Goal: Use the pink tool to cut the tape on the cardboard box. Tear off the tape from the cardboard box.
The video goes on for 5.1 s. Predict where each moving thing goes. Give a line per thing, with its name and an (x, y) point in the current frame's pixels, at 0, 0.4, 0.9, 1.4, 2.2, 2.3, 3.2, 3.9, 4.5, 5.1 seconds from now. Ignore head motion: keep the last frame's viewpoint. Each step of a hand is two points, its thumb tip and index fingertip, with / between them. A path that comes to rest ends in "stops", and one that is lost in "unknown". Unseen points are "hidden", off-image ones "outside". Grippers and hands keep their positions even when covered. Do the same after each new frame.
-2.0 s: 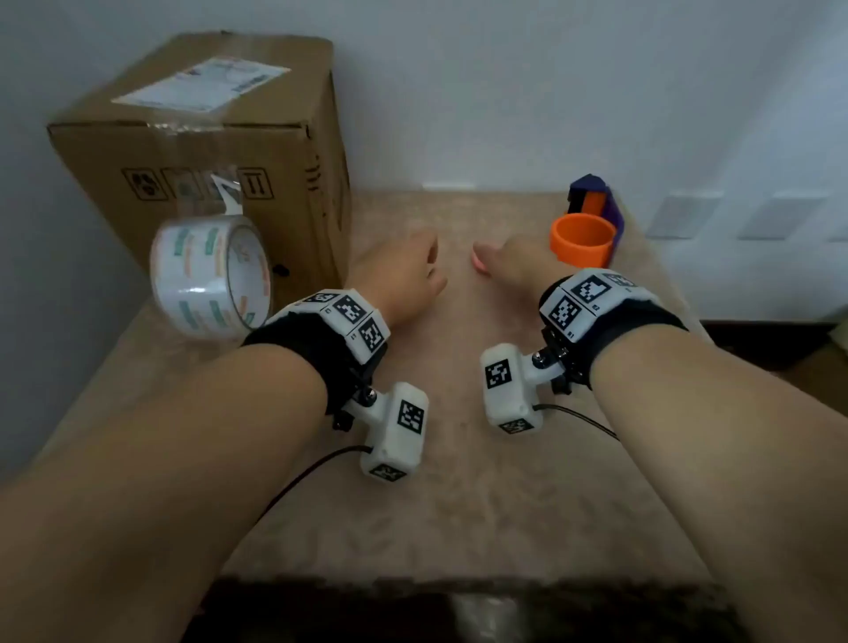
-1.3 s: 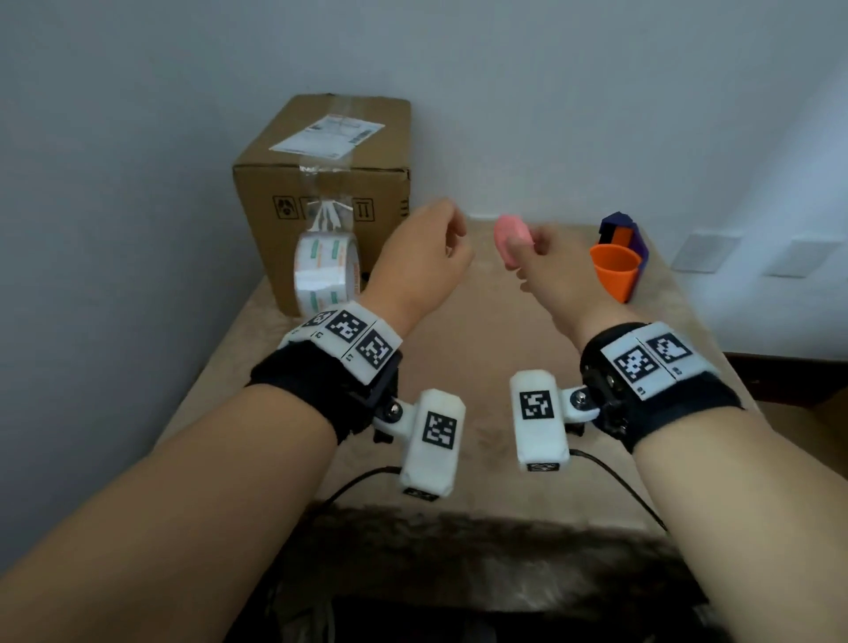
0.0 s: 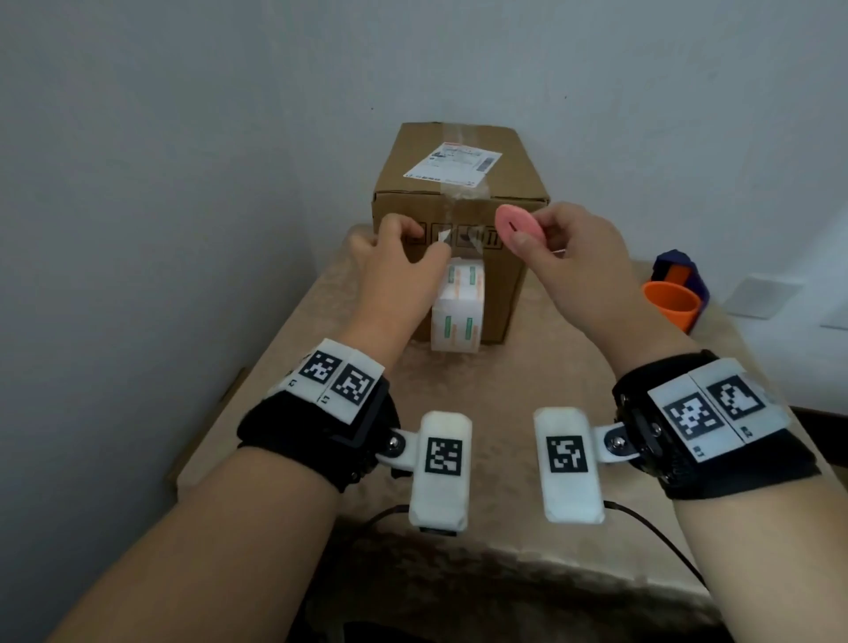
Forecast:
pink oval cutter: (519, 227) (503, 240) (507, 244) (495, 215) (488, 235) (485, 238) (473, 246) (495, 244) (518, 241) (656, 357)
roll of transparent tape: (458, 305) (461, 309) (462, 315) (454, 312) (448, 311) (448, 310) (445, 311) (438, 341) (423, 356) (600, 359)
left hand: (441, 240)/(427, 232) (453, 249)/(436, 241) (452, 260)/(453, 239) (480, 268)/(448, 231) (466, 280)/(457, 231) (468, 280)/(457, 230) (469, 279)/(453, 226) (465, 299)/(457, 242) (451, 322)/(448, 275) (615, 361)/(624, 349)
right hand: (512, 227)/(515, 226) (505, 240)/(490, 215) (497, 239)/(488, 225) (484, 212)/(479, 196) (495, 238)/(476, 213) (485, 239)/(469, 223) (469, 246)/(465, 241) (491, 244)/(480, 237) (516, 244)/(502, 225) (656, 353)/(649, 346)

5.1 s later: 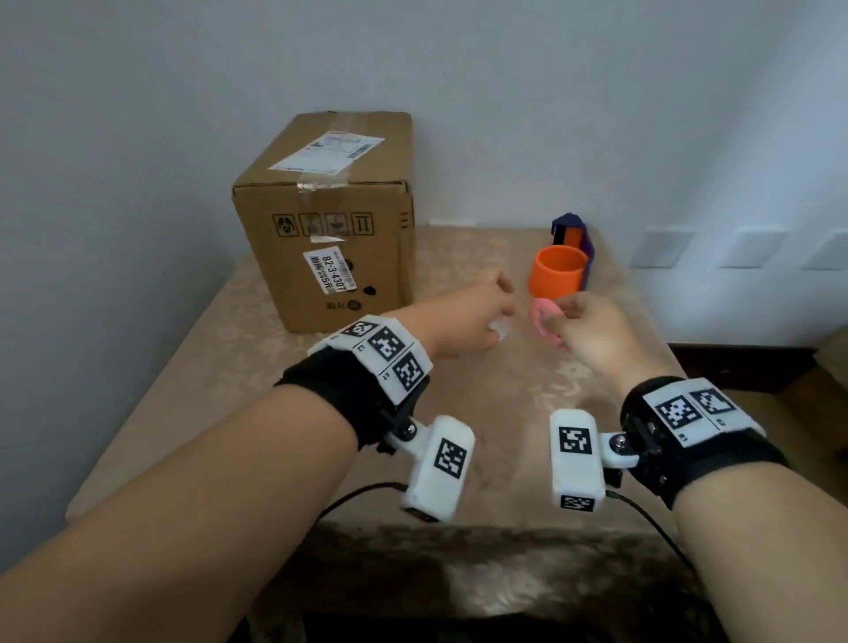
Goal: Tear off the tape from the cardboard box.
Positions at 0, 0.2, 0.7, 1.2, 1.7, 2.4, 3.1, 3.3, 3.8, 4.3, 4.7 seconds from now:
pink oval cutter: (545, 318) (554, 333) hidden hidden hidden hidden hidden hidden hidden hidden hidden
roll of transparent tape: (497, 327) (500, 329) (444, 318) stops
left hand: (499, 327)/(511, 314) (499, 331)/(513, 312) (469, 301)/(479, 274) (302, 246)/(296, 250) (321, 231)/(323, 245) (306, 228)/(313, 249) (317, 236)/(304, 237) (314, 218)/(305, 224) (321, 226)/(317, 247) (321, 179)/(314, 175) (327, 245)/(311, 186)
right hand: (543, 314)/(539, 309) (554, 329)/(548, 330) (521, 290)/(524, 275) (386, 235)/(377, 186) (360, 232)/(327, 168) (310, 178)/(327, 192) (313, 177)/(325, 191) (316, 180)/(325, 190) (316, 190)/(324, 179) (339, 201)/(348, 176) (339, 251)/(352, 187)

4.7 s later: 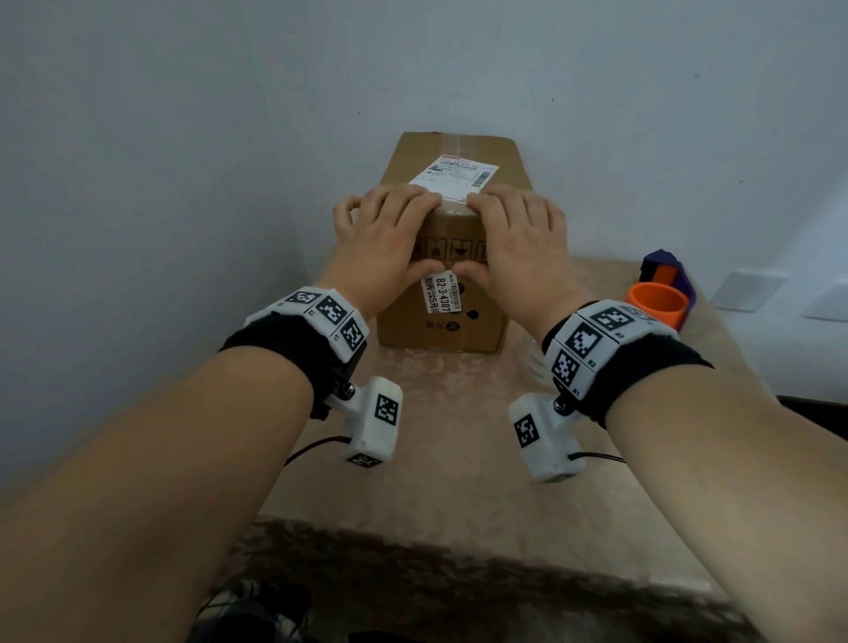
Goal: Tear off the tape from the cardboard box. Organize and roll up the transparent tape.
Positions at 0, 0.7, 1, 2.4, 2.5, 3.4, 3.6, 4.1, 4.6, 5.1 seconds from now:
roll of transparent tape: (533, 355) (533, 355) (533, 355) (533, 355) (533, 355) (533, 355) (533, 355) (602, 353) (597, 350) (586, 334)
brown cardboard box: (450, 241) (450, 241) (450, 241) (450, 241) (454, 229) (389, 221) stops
left hand: (441, 262)/(432, 202) (476, 224)/(431, 205) (470, 268)/(431, 205) (438, 269)/(440, 193) (439, 245)/(428, 178) (364, 199)/(336, 153) (434, 192)/(419, 156) (591, 326)/(580, 310) (590, 367)/(567, 363) (572, 325)/(563, 332)
right hand: (454, 268)/(474, 207) (499, 261)/(488, 188) (483, 242)/(479, 201) (474, 273)/(479, 195) (479, 243)/(491, 179) (450, 224)/(469, 159) (525, 232)/(541, 175) (631, 377)/(627, 337) (584, 358)/(594, 329) (578, 311)/(580, 300)

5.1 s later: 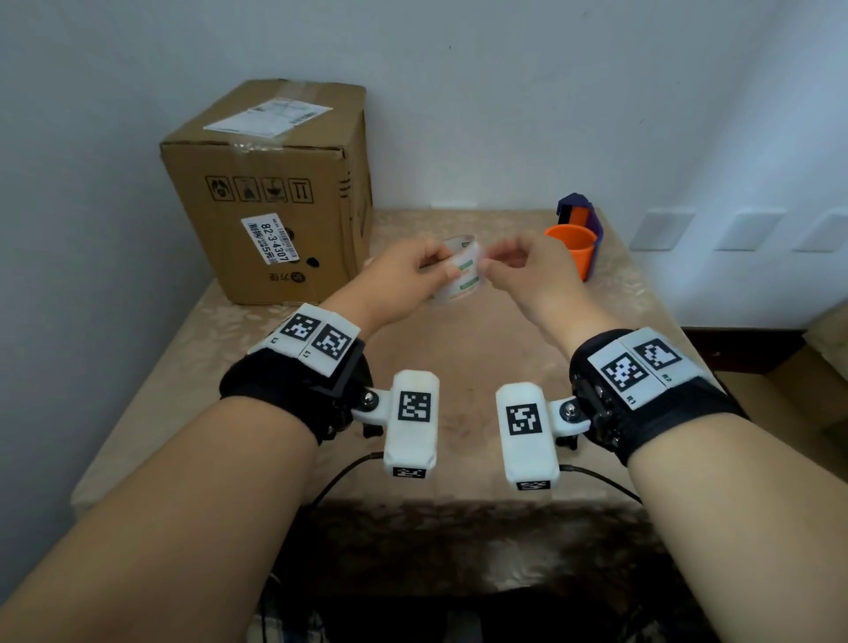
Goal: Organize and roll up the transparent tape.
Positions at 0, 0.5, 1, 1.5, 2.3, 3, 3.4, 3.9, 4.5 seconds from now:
roll of transparent tape: (457, 268) (452, 266) (443, 272) (447, 281) (442, 292) (446, 294) (448, 299) stops
left hand: (468, 269)/(465, 278) (460, 262)/(460, 266) (450, 260)/(457, 260) (447, 268)/(454, 268) (448, 279)/(451, 286) (448, 282)/(451, 288) (444, 290)/(446, 290) (453, 279)/(458, 282) (453, 290)/(460, 292)
right hand: (479, 257)/(484, 247) (458, 262)/(480, 227) (452, 261)/(477, 221) (448, 269)/(476, 216) (458, 279)/(469, 253) (478, 270)/(476, 269) (480, 275)/(475, 285) (483, 264)/(475, 256) (485, 276)/(486, 278)

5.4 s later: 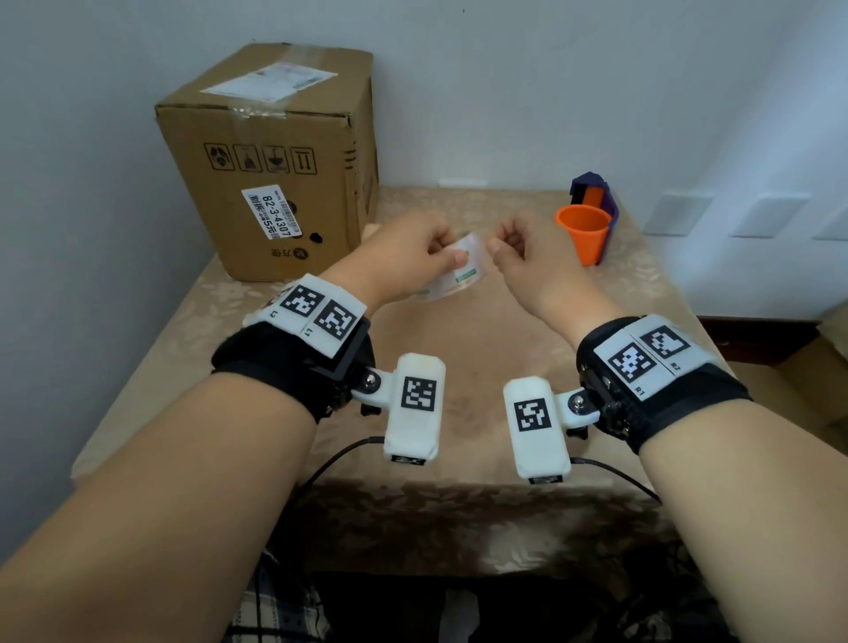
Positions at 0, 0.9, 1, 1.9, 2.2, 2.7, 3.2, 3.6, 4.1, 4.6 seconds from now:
roll of transparent tape: (456, 268) (454, 268) (454, 264) (451, 277) (451, 278) (447, 280) (449, 288) (447, 289) (472, 285) (465, 288)
left hand: (467, 249)/(455, 256) (459, 248)/(472, 231) (459, 251)/(471, 235) (461, 248)/(469, 238) (465, 252)/(480, 249) (467, 246)/(467, 253) (462, 238)/(465, 232) (460, 234)/(457, 239) (479, 247)/(470, 220) (473, 246)/(474, 232)
right hand: (495, 239)/(490, 240) (487, 229)/(486, 233) (481, 235)/(479, 239) (483, 251)/(475, 248) (483, 247)/(486, 250) (483, 246)/(482, 248) (478, 230)/(496, 185) (449, 235)/(454, 216) (490, 223)/(479, 219) (486, 232)/(479, 212)

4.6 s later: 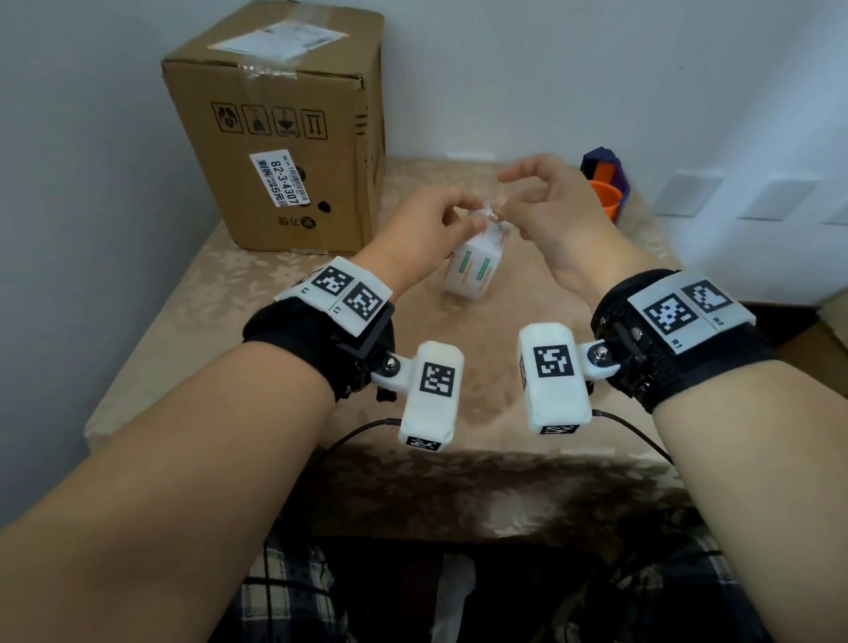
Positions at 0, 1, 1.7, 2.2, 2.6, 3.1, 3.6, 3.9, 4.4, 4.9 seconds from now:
pink oval cutter: hidden hidden hidden (587, 281) (587, 281) (587, 281) (587, 281) (587, 281) (582, 264) (532, 216)
roll of transparent tape: (474, 260) (472, 253) (469, 240) (467, 240) (481, 210) (488, 199) (452, 158) (457, 169) (442, 175) (442, 175)
left hand: (484, 217)/(485, 204) (482, 231)/(480, 206) (482, 225)/(485, 212) (480, 221)/(478, 206) (500, 176)/(505, 164) (495, 198)/(488, 184) (470, 179)/(460, 182) (468, 190)/(462, 191) (481, 209)/(471, 206) (456, 210)/(453, 209)
right hand: (497, 203)/(491, 182) (496, 196)/(489, 198) (492, 219)/(493, 224) (496, 205)/(473, 196) (508, 152)/(498, 150) (546, 160)/(537, 167) (534, 171)/(536, 192) (545, 173)/(537, 185) (573, 284)/(598, 287) (523, 215)/(536, 207)

